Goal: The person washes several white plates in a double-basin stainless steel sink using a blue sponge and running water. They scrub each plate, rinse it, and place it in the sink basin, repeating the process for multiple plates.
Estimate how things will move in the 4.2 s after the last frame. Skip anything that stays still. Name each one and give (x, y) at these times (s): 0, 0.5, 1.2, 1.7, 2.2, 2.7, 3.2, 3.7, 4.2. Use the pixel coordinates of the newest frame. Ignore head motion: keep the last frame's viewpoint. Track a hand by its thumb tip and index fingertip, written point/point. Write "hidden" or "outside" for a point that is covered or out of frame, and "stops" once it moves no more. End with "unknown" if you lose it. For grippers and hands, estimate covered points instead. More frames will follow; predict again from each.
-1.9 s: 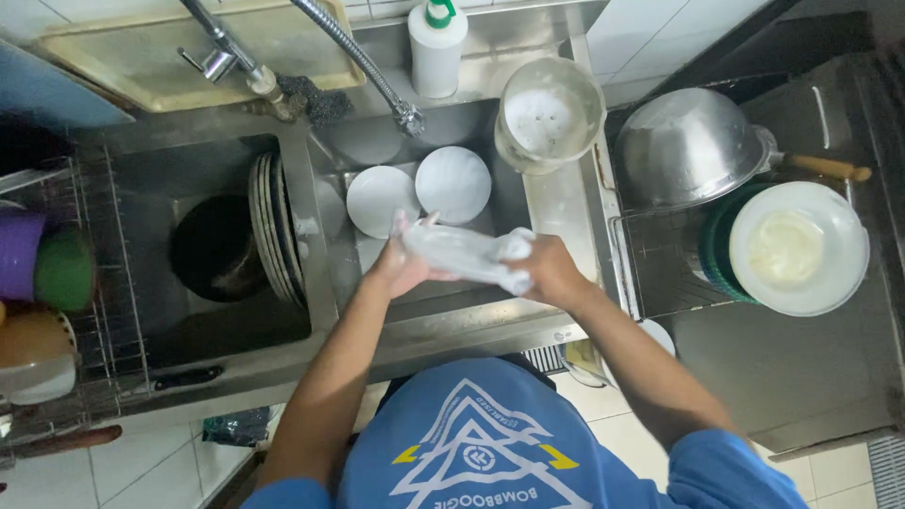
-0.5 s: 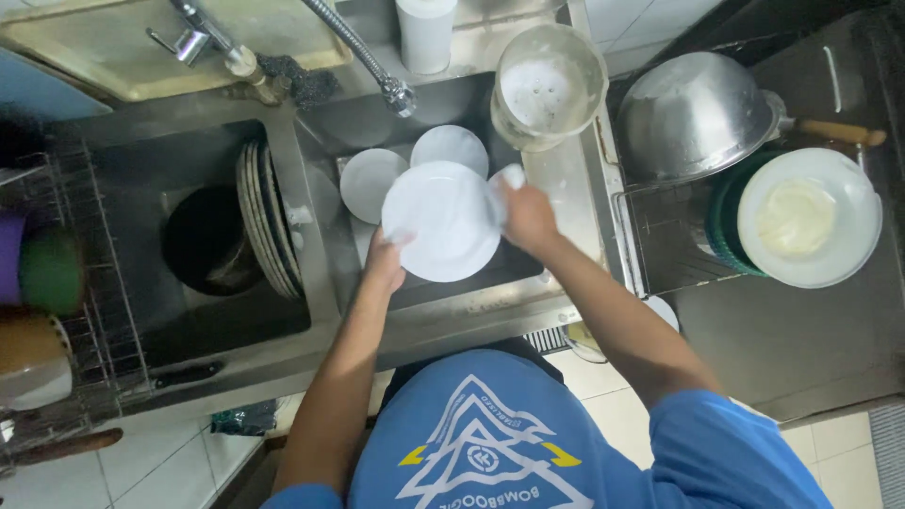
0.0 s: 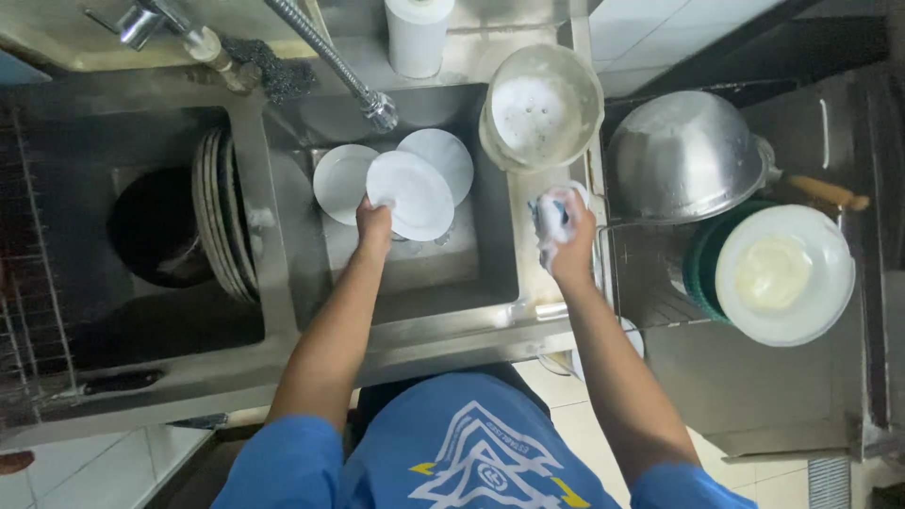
white plate: (410, 195) (419, 173) (421, 167) (417, 165) stops
blue sponge: (553, 221) (554, 215) (549, 214) (544, 221) (529, 230) (486, 249) (427, 233) (427, 233) (424, 226)
left hand: (395, 205)/(375, 185) (400, 190)/(384, 180) (392, 192)/(380, 179) (385, 191)/(366, 185) (388, 189)/(382, 194) (364, 213)/(372, 221) (347, 213)/(351, 220) (348, 218)/(343, 224) (348, 226)/(337, 227)
right hand: (548, 193)/(545, 193) (538, 195)/(540, 196) (532, 198)/(532, 196) (533, 203)/(533, 203) (518, 210)/(520, 211) (474, 224)/(471, 223) (429, 206)/(419, 217) (430, 211)/(411, 226) (409, 217)/(397, 226)

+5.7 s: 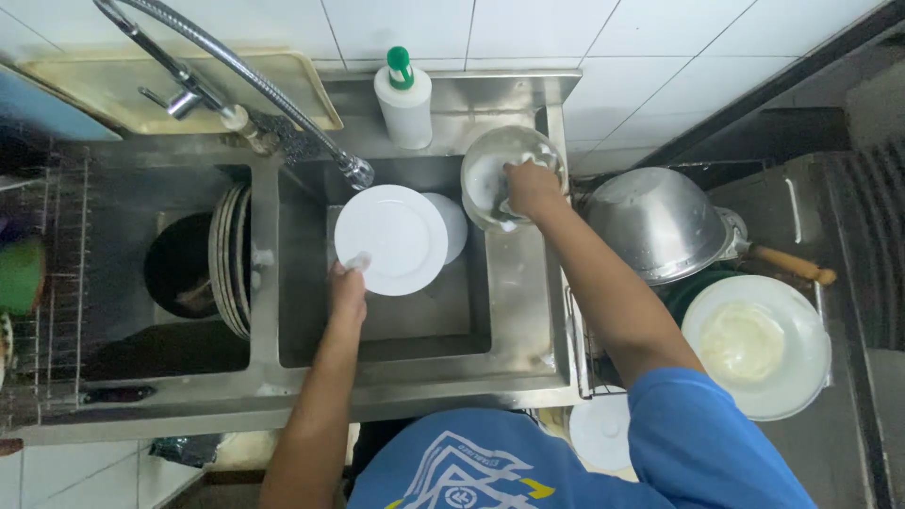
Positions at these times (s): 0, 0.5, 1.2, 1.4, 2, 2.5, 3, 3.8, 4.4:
white plate: (390, 239) (407, 227) (369, 268) (357, 264) (319, 281) (303, 288) (325, 301) (362, 267) (387, 272)
blue sponge: (515, 191) (496, 152) (425, 222) (375, 276) (413, 258) (413, 254) (406, 239) (447, 289) (418, 298)
left hand: (370, 260)/(359, 250) (386, 246)/(373, 237) (358, 258)/(353, 257) (349, 254)/(348, 246) (323, 252)/(327, 251) (335, 288)/(332, 255) (353, 297)/(351, 264) (359, 246)/(360, 242) (383, 269)/(389, 262)
right hand: (516, 194)/(510, 176) (501, 168)/(499, 155) (420, 232)/(405, 215) (382, 292)/(363, 269) (382, 292)/(385, 259) (372, 258)/(402, 233) (388, 284)/(381, 251) (394, 267)/(429, 239) (390, 324)/(398, 314)

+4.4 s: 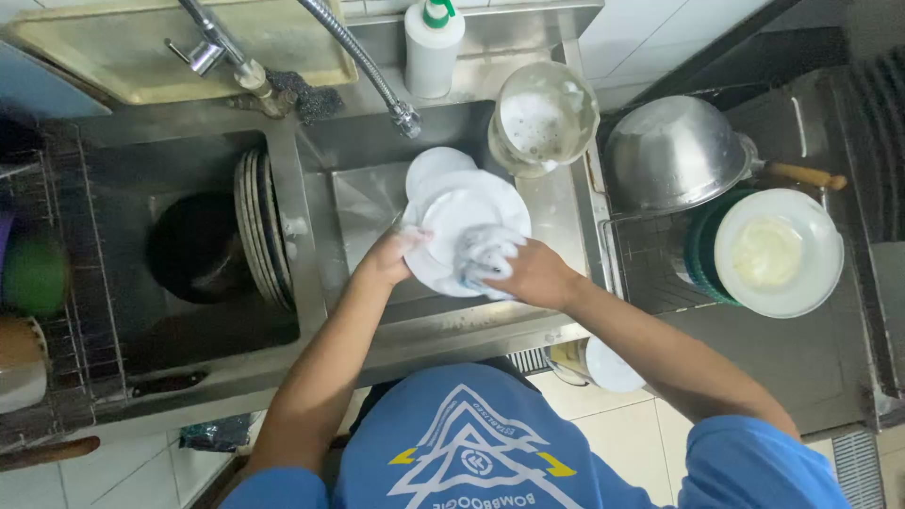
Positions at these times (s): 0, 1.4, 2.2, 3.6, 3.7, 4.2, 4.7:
white plate: (468, 232) (445, 220) (456, 253) (426, 227) (428, 227) (449, 213) (415, 182)
blue sponge: (485, 257) (511, 202) (491, 258) (549, 130) stops
left hand: (435, 236)/(441, 228) (432, 241)/(413, 208) (425, 242)/(432, 237) (405, 224)/(393, 216) (408, 225)/(397, 216) (261, 135)/(265, 125) (154, 49)/(166, 29)
right hand: (469, 285)/(476, 274) (475, 206)/(502, 181) (491, 278)/(482, 274) (464, 219)/(465, 214) (454, 225)/(460, 218) (474, 219)/(479, 216) (440, 194)/(445, 181)

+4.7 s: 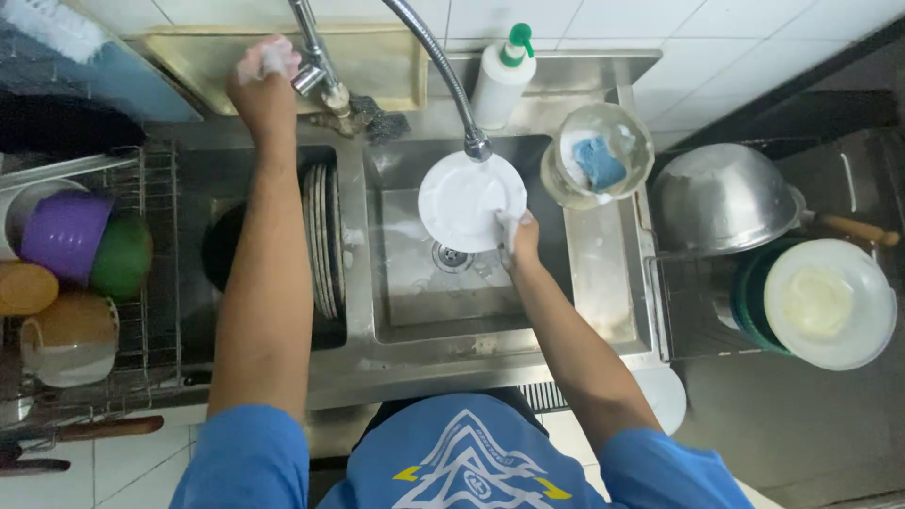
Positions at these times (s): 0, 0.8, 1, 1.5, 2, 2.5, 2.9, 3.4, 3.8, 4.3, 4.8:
white plate: (472, 201) (487, 209) (485, 213) (487, 212) (481, 197) (465, 205) (468, 213) (449, 220) (456, 213) (466, 206) (479, 201)
left hand: (276, 58)/(288, 42) (507, 183)/(485, 161) (513, 202)/(515, 161) (517, 206)/(515, 176) (458, 188)/(426, 186) (434, 196)/(431, 201) (443, 195)/(439, 202) (425, 203)/(415, 210) (425, 199)/(428, 206) (440, 188)/(431, 199) (499, 219)/(515, 185)
right hand: (496, 214)/(500, 203) (508, 211)/(525, 196) (509, 212)/(525, 198) (513, 211)/(529, 200) (511, 193)/(522, 186) (451, 200)/(458, 167) (463, 199)/(472, 166) (463, 176)/(461, 176) (502, 159)/(497, 157) (487, 208)/(503, 207) (502, 215)/(518, 210)

